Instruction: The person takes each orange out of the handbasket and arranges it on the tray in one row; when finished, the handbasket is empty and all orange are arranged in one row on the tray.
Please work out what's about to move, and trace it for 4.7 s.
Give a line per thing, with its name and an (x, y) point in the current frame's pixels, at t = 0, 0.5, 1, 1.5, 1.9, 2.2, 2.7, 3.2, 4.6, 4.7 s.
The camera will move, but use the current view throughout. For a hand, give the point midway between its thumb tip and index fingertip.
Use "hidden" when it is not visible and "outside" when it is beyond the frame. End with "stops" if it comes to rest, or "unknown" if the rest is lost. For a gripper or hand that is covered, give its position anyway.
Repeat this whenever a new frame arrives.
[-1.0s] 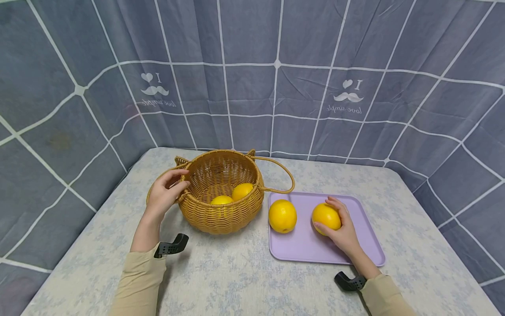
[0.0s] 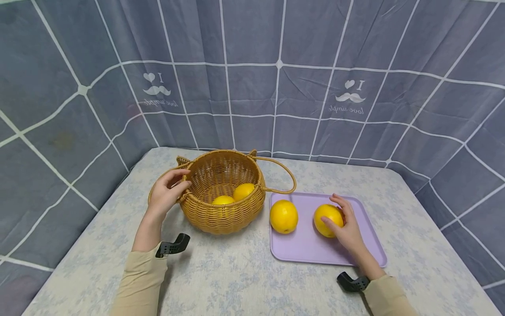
right hand: (325, 209) (327, 186) (283, 161) (238, 156) (220, 164) (215, 169) (215, 185) (214, 191) stops

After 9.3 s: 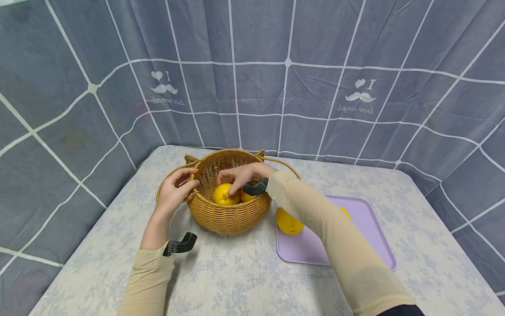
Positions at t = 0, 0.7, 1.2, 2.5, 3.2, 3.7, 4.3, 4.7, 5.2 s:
orange: (226, 195) (218, 195) (212, 195) (215, 195) (217, 195) (218, 194) (219, 192) (217, 184) (243, 163)
right hand: (221, 191) (218, 179) (218, 185) (206, 192) (207, 193) (211, 194) (214, 194) (213, 183) (241, 160)

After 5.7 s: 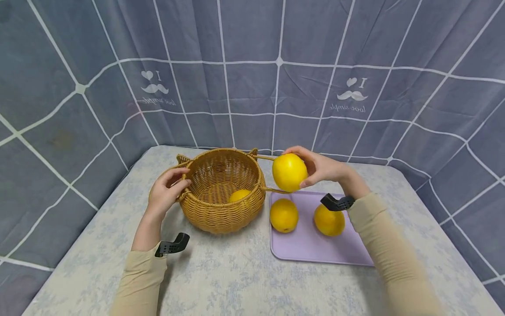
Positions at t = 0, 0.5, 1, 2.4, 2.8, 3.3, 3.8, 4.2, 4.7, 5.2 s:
orange: (329, 219) (329, 219) (329, 219) (329, 219) (328, 219) (322, 219) (315, 217) stops
orange: (290, 172) (335, 191) (365, 206) (359, 218) (356, 217) (351, 218) (343, 217) (340, 217) stops
right hand: (288, 171) (335, 190) (365, 203) (360, 215) (357, 214) (352, 213) (343, 213) (339, 213) stops

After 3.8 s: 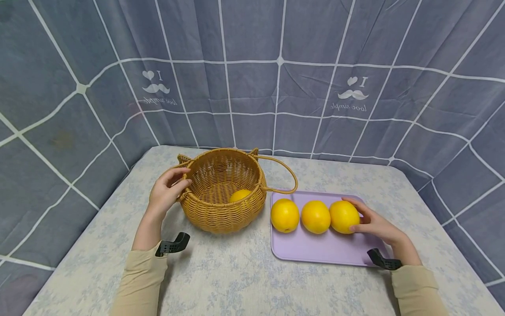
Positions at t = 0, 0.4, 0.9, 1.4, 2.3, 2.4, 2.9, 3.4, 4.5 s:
right hand: (345, 213) (341, 213) (340, 215) (340, 214) (341, 216) (341, 216) (341, 216) (345, 211) (298, 166)

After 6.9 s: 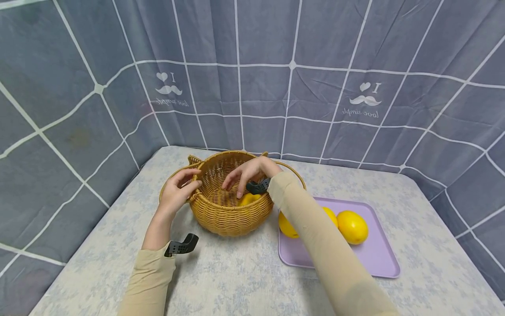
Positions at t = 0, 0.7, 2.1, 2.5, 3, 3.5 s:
orange: (250, 199) (247, 201) (240, 204) (240, 204) (238, 204) (233, 203)
right hand: (227, 193) (233, 197) (233, 202) (234, 203) (230, 201) (227, 197)

